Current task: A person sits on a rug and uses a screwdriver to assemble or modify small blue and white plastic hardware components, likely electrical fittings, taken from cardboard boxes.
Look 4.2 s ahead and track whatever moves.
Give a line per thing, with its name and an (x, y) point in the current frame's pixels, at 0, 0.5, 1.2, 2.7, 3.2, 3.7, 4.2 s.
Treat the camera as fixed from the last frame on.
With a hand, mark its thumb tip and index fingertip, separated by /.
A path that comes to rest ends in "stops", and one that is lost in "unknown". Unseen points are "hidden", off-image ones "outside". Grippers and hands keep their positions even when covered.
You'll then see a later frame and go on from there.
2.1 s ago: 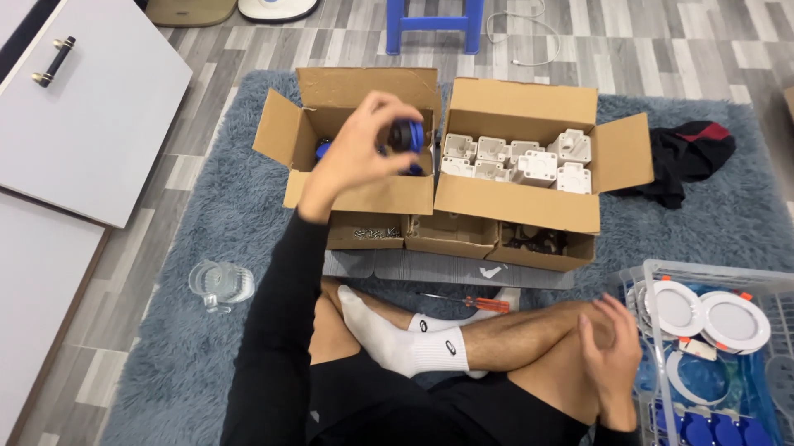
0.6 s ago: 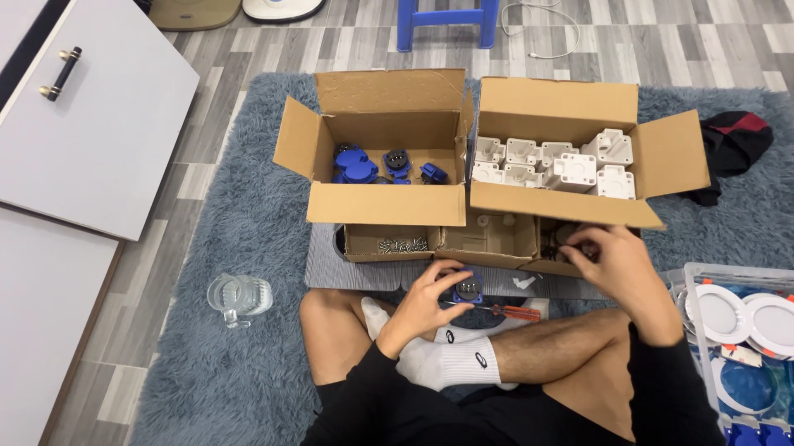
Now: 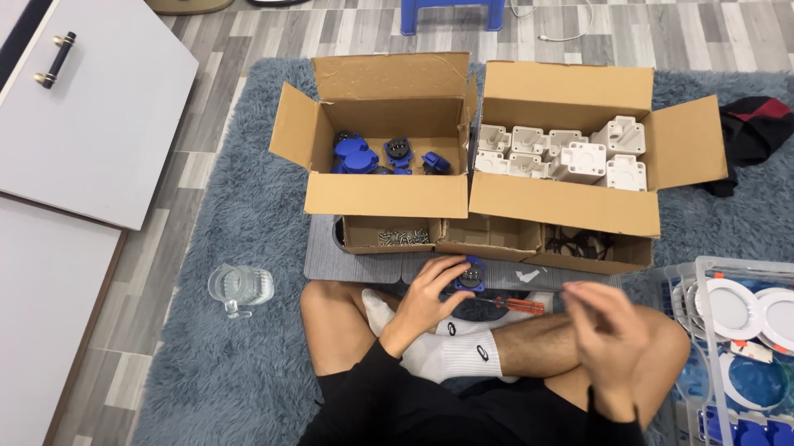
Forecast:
black rubber gasket: (564, 297) (491, 326) (485, 327) (471, 286) stops
left hand: (472, 294)/(469, 265) (476, 335)/(487, 327) (478, 338)/(477, 326) (456, 289)/(465, 288) (456, 288)/(465, 286) (458, 288)/(462, 288) (464, 298)/(456, 289)
right hand: (564, 299)/(570, 290) (502, 339)/(497, 328) (497, 340)/(494, 324) (486, 294)/(486, 291) stops

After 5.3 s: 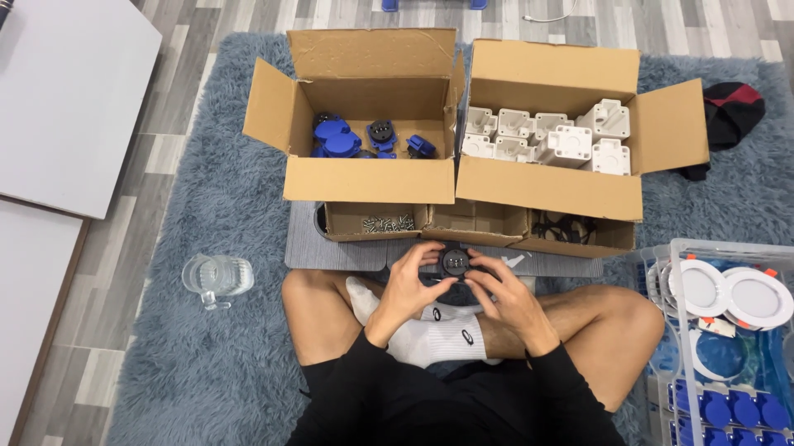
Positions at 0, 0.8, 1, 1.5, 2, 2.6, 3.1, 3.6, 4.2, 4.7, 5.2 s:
blue and black socket: (455, 263) (464, 292) (464, 294) (458, 304) (455, 321) (449, 320) (412, 304) (415, 310) (423, 313) (458, 332) (452, 336)
black rubber gasket: (455, 265) (464, 291) (464, 293) (458, 301) (454, 318) (448, 317) (414, 302) (418, 308) hidden hidden hidden
white plastic housing: (567, 145) (567, 145) (567, 145) (567, 145) (567, 145) (567, 145) (567, 145) (558, 137) (482, 308) (476, 329) (469, 331)
left hand: (453, 282)/(441, 248) (455, 305)/(461, 286) (464, 316)/(458, 288) (447, 303)/(446, 299) (442, 320)/(455, 291) (434, 312)/(446, 288) (405, 306)/(411, 279) (413, 319)/(414, 286) (433, 338)/(423, 298) (469, 359)/(457, 315) (454, 353)/(449, 326)
right hand: (468, 280)/(466, 275) (478, 287)/(476, 283) (479, 289)/(477, 288) (473, 299)/(472, 297) (467, 309)/(465, 303) (461, 308)/(458, 301) (557, 167)/(563, 138) (566, 154)/(548, 120) (494, 335)/(490, 288) (475, 353)/(469, 307) (467, 358)/(462, 313)

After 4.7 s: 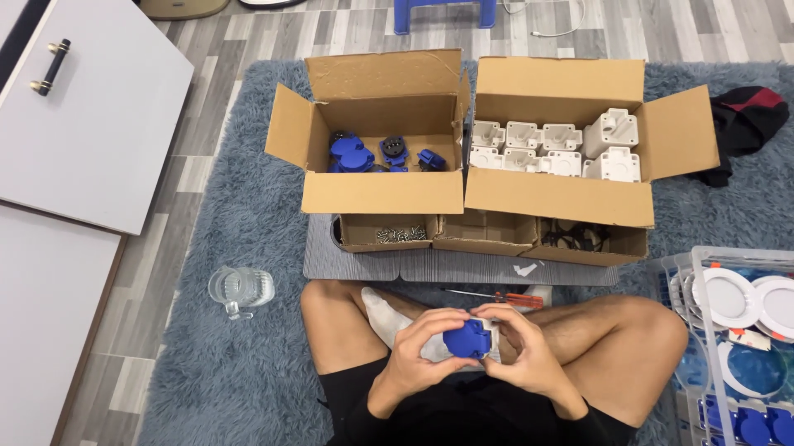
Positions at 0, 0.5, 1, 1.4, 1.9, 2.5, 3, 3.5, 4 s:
blue and black socket: (466, 339) (461, 344) (424, 344) (419, 339) (419, 342) (417, 335) (420, 335) (433, 341) (451, 352)
white plastic housing: (485, 337) (478, 339) (438, 330) (431, 325) (432, 329) (431, 323) (433, 323) (438, 324) (450, 332)
small translucent plug: hidden hidden hidden hidden hidden (462, 306) (451, 332) (460, 333) hidden
left hand: (477, 366)/(464, 322) (463, 361)/(458, 334) (439, 350)/(437, 305) (432, 342)/(429, 312) (433, 344)/(430, 316) (431, 335)/(429, 310) (434, 336)/(435, 309) (450, 346)/(441, 314) (472, 361)/(451, 315)
right hand: (485, 363)/(479, 316) (478, 368)/(472, 322) (453, 361)/(445, 316) (470, 248)/(480, 230) (461, 220)/(484, 236) (466, 318)/(460, 302) (455, 342)/(448, 329) (463, 342)/(461, 333) (473, 323)/(468, 339)

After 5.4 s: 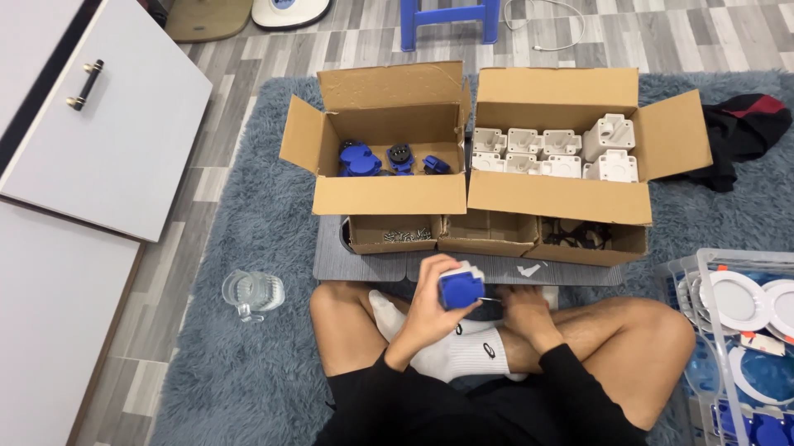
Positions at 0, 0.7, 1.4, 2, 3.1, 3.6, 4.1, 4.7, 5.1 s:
blue and black socket: (460, 290) (476, 264) (480, 262) stops
orange-handled screwdriver: (501, 300) (521, 348) (592, 361) (608, 363) (580, 323) (476, 241) (451, 220) (499, 237) (545, 278)
small metal screw: hidden hidden hidden hidden hidden hidden hidden (413, 215) (429, 255)
left hand: (481, 305)/(460, 267) (490, 287)/(464, 245) (484, 282)/(469, 247) (479, 284)/(468, 249) (480, 286)/(473, 251) (479, 282)/(473, 250) (479, 277)/(476, 249) (473, 278)/(459, 239) (425, 269)/(425, 240)
right hand: (506, 309)/(502, 294) (525, 362)/(524, 346) (625, 379)/(649, 362) (636, 393)/(682, 388) (613, 355)/(668, 352) (492, 266)/(511, 248) (449, 233)/(466, 229) (518, 251)/(546, 242) (576, 293)/(614, 282)

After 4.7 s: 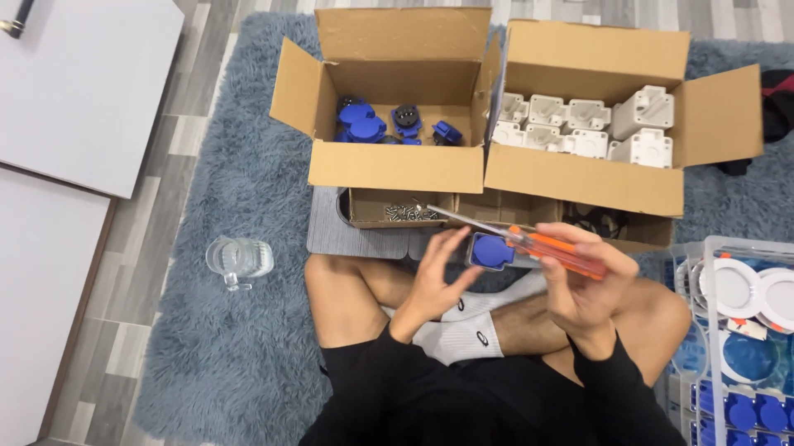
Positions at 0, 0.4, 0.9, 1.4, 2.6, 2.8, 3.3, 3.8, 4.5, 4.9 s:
orange-handled screwdriver: (521, 238) (566, 285) (573, 303) (583, 311) (590, 232) (583, 227) (565, 222) (562, 220) (552, 230) (557, 224)
small metal screw: (424, 206) (437, 248) (448, 271) (454, 290) (517, 255) (513, 253) (515, 256) (516, 258) hidden hidden
left hand: (480, 270)/(468, 227) (431, 259)/(431, 226) (440, 273)/(442, 264) (450, 295)/(446, 286) (513, 288)/(495, 255) (509, 280)/(493, 252) stops
right hand: (542, 257)/(575, 251) (600, 306)/(644, 298) (607, 316)/(647, 311) (619, 329)/(665, 308) (605, 226)/(668, 188) (591, 226)/(647, 182) (577, 235)/(607, 167) (542, 210)/(593, 163) (558, 245)/(554, 188) (528, 210)/(562, 170)

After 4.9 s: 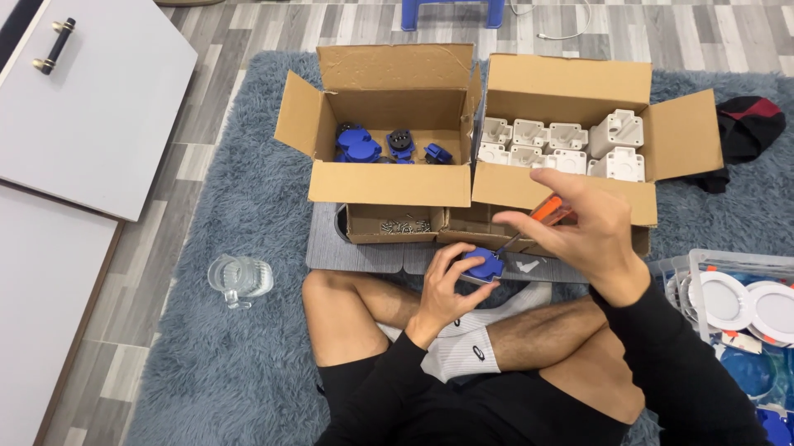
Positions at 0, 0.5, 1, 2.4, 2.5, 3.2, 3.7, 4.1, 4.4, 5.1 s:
orange-handled screwdriver: (531, 223) (532, 225) (536, 219) (531, 226) (529, 225) (525, 226) (519, 229) (525, 228) (519, 237) (517, 232)
right hand: (505, 212)/(532, 173) (547, 239)/(528, 171) (506, 211)/(538, 168) (546, 241)/(528, 173) (534, 232)/(529, 177) (521, 230)/(513, 173) (519, 236)/(524, 185) (494, 216)/(529, 179) (535, 247)/(514, 200) (516, 246)/(528, 200)

